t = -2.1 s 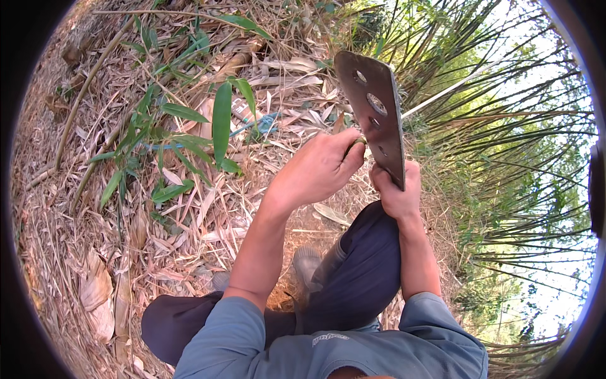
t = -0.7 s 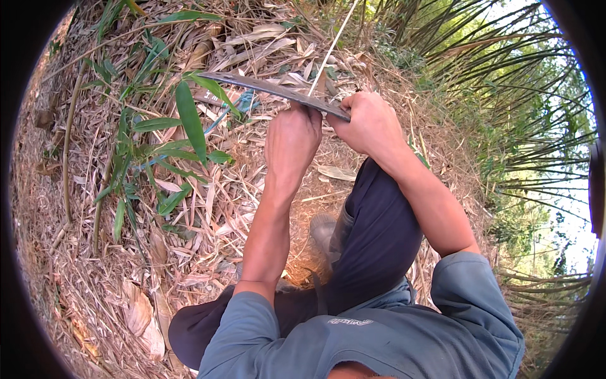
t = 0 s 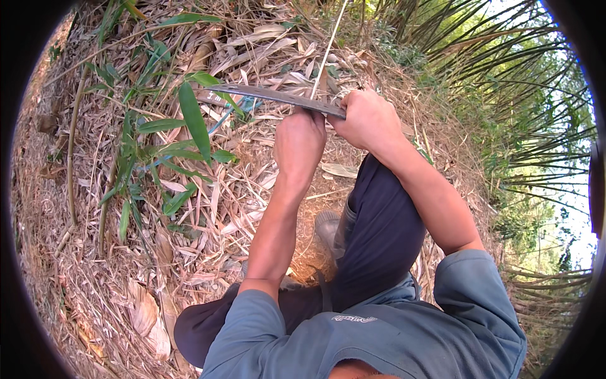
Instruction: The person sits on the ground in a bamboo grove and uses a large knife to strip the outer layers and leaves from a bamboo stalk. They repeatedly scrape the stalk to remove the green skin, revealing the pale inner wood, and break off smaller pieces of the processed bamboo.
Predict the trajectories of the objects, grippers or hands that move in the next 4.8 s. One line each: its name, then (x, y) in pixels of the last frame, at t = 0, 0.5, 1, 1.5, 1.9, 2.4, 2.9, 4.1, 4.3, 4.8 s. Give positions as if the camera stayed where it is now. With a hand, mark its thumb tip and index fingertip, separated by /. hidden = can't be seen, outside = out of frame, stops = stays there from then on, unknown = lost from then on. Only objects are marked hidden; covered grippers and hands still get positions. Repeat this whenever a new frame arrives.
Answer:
large knife with holes in the blade: (284, 99) (293, 82) (363, 24) (360, 27) (324, 34) (331, 21) (308, 55) (276, 80) (303, 50) (294, 64)
thin pale bamboo rod with green handle: (327, 55) (331, 44) (340, 70) (346, 63) (315, 43) (348, 31) (330, 27) (323, 37) (333, 29) (339, 32)
left hand: (317, 108)/(306, 115) (317, 99)/(309, 104) (339, 100)/(330, 100) (342, 98)/(335, 100) (323, 91)/(325, 96) (324, 93)/(325, 105) (310, 88)/(311, 101) (312, 97)/(303, 104) (317, 91)/(309, 93) (321, 92)/(312, 93)
right hand: (336, 115)/(349, 114) (330, 102)/(347, 105) (338, 67)/(348, 79) (344, 67)/(351, 76) (332, 91)/(341, 89) (340, 72)/(347, 75) (339, 105)/(341, 108) (329, 114)/(338, 104) (336, 103)/(339, 108) (336, 106)/(340, 104)

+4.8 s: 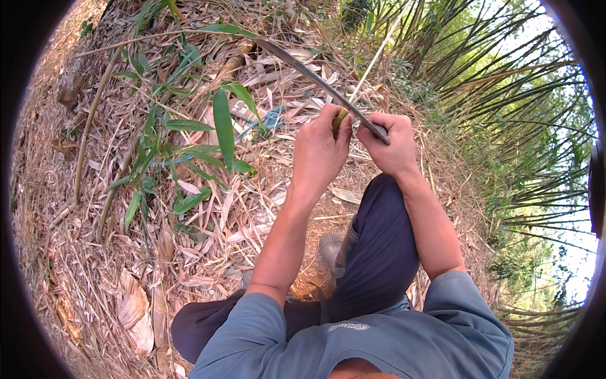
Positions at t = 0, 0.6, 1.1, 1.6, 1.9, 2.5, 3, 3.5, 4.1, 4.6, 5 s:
large knife with holes in the blade: (328, 90) (321, 100) (326, 97) (400, 60) (386, 54) (389, 49) (301, 58) (255, 86) (261, 80) (227, 109) (243, 82)
thin pale bamboo rod with green handle: (369, 68) (371, 72) (364, 70) (359, 70) (361, 97) (325, 26) (328, 11) (254, 34) (226, 83) (262, 70) (277, 57)
left hand: (348, 118)/(340, 118) (345, 122)/(340, 122) (347, 123)/(343, 124) (348, 115)/(339, 114) (357, 119)/(348, 112) (343, 94)/(338, 99) (265, 107)/(268, 119) (225, 149)/(237, 157) (212, 151)/(222, 162) (234, 157)/(229, 164) (241, 157)/(234, 162)
right hand: (359, 132)/(362, 131) (356, 134)/(361, 131) (356, 132)/(360, 131) (368, 105)/(367, 117) (361, 103)/(363, 113) (370, 90)/(372, 99) (332, 129)/(339, 102) (294, 144)/(307, 130) (285, 143)/(296, 136) (280, 138)/(296, 121) (288, 129)/(305, 117)

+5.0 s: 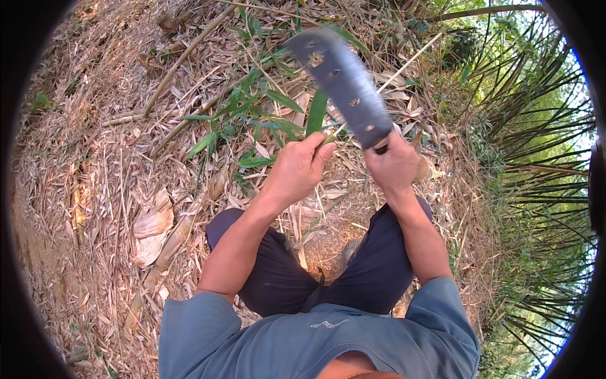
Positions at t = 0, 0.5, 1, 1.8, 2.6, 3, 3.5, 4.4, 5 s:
large knife with holes in the blade: (348, 93) (350, 95) (336, 104) (345, 97) (369, 112) (316, 147) (313, 146) (323, 134) (318, 149)
thin pale bamboo rod with green handle: (382, 89) (389, 99) (386, 106) (379, 102) (352, 103) (383, 96) (387, 101) (389, 104) (398, 112)
left hand: (329, 148)/(321, 149) (336, 150)/(327, 150) (336, 151)/(327, 152) (335, 149)/(325, 152) (331, 145)/(329, 144) (339, 156)/(344, 151) (339, 160)/(343, 155) (343, 155)/(343, 153) (337, 162)/(341, 148)
right hand: (368, 143)/(383, 140) (364, 149)/(383, 144) (361, 148)/(380, 143) (355, 148)/(374, 146) (363, 166)/(360, 150) (352, 178)/(365, 126) (351, 175)/(359, 135) (360, 172)/(356, 137) (362, 181)/(357, 130)

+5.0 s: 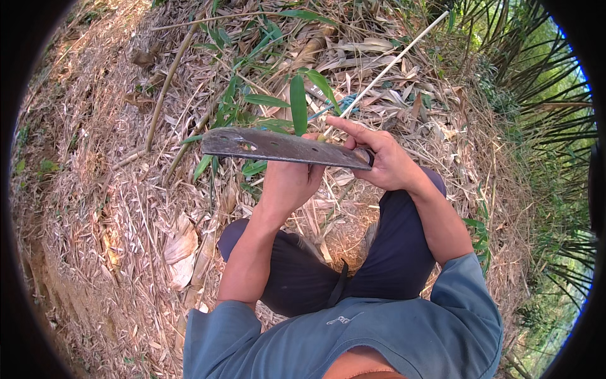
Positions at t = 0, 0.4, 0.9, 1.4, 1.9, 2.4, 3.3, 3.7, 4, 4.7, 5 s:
large knife with holes in the blade: (294, 150) (296, 135) (296, 123) (323, 93) (307, 129) (367, 56) (383, 169) (385, 175) stops
thin pale bamboo rod with green handle: (374, 82) (372, 80) (350, 78) (341, 66) (334, 77) (314, 97) (252, 127) (253, 124) (273, 101) (333, 86) (339, 83)
slender green bamboo tube: hidden hidden hidden hidden hidden hidden hidden hidden (392, 122) (389, 65) (383, 71)
left hand: (320, 156)/(321, 140) (319, 154)/(319, 147) (323, 147)/(324, 145) (316, 140)/(322, 144) (316, 145)/(321, 146) (300, 144)/(313, 143) (251, 136)/(265, 136) (258, 148)/(267, 149) (275, 135)/(283, 136) (322, 129)/(332, 127) (327, 128)/(338, 128)
right hand: (352, 171)/(330, 118) (350, 162)/(329, 131) (347, 153)/(333, 118) (373, 130)/(394, 84) (362, 132)/(367, 84) (386, 93)/(403, 65) (378, 191)/(388, 190) (358, 175)/(363, 179) (403, 92)/(400, 94) (426, 27)/(421, 30) (414, 28)/(409, 32)

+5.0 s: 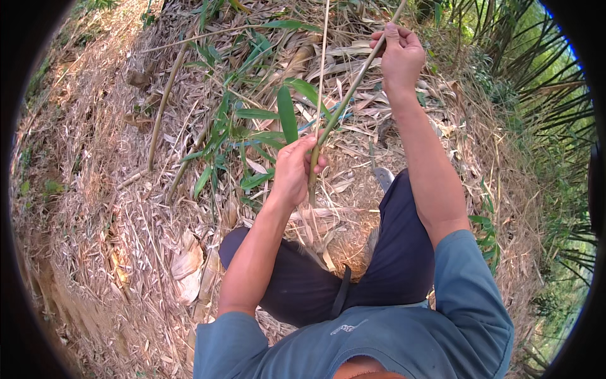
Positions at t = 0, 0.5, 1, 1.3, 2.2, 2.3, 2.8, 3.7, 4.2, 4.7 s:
thin pale bamboo rod with green handle: (320, 90) (341, 103) (340, 104) (339, 106) (270, 84) (259, 81) (244, 89) (226, 150) (244, 129) (252, 127)
slender green bamboo tube: (364, 72) (351, 83) (350, 82) (349, 83) (334, 107) (320, 122) (255, 134) (172, 182) (168, 192) (171, 190)
left hand: (312, 137)/(324, 136) (323, 146)/(332, 143) (325, 145)/(336, 144) (324, 146)/(336, 143) (283, 128)/(292, 123) (280, 127)/(290, 123) (259, 119)/(268, 113) (160, 185)/(158, 184) (166, 190)/(163, 183) (169, 194)/(166, 187)
right hand: (390, 23)/(386, 28) (368, 27)/(364, 32) (365, 28)/(361, 33) (363, 29)/(359, 33) (312, 67)/(314, 70) (295, 84)/(297, 86) (276, 111)/(284, 106) (288, 106)/(300, 115) (328, 77)/(344, 89) (334, 73)/(353, 86)

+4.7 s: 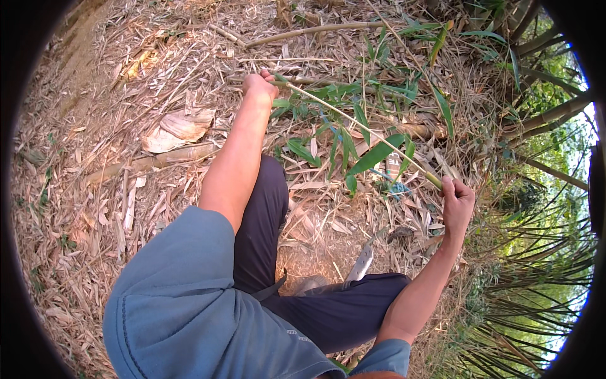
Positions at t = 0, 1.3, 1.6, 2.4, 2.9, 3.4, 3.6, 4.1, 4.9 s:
thin pale bamboo rod with green handle: (369, 131) (343, 149) (340, 145) (344, 152) (343, 160) (356, 167) (378, 177) (391, 175) (361, 157)
slender green bamboo tube: (259, 79) (299, 91) (310, 84) (322, 94) (333, 95) (330, 84) (354, 77) (379, 107) (346, 102)
left hand: (255, 78)/(260, 72) (298, 74)/(298, 72) (303, 59)/(311, 61) (310, 78)/(315, 85) (321, 88)/(324, 97) (325, 70)/(337, 82) (360, 91)/(371, 100) (391, 134)/(393, 135) (346, 87)/(354, 93)
right hand: (446, 176)/(442, 194) (355, 169)/(363, 173) (344, 162)/(344, 164) (344, 178)/(354, 186) (339, 182)/(348, 188) (347, 174)/(347, 183) (366, 180)/(372, 187) (380, 171)/(383, 179) (366, 165)/(350, 163)

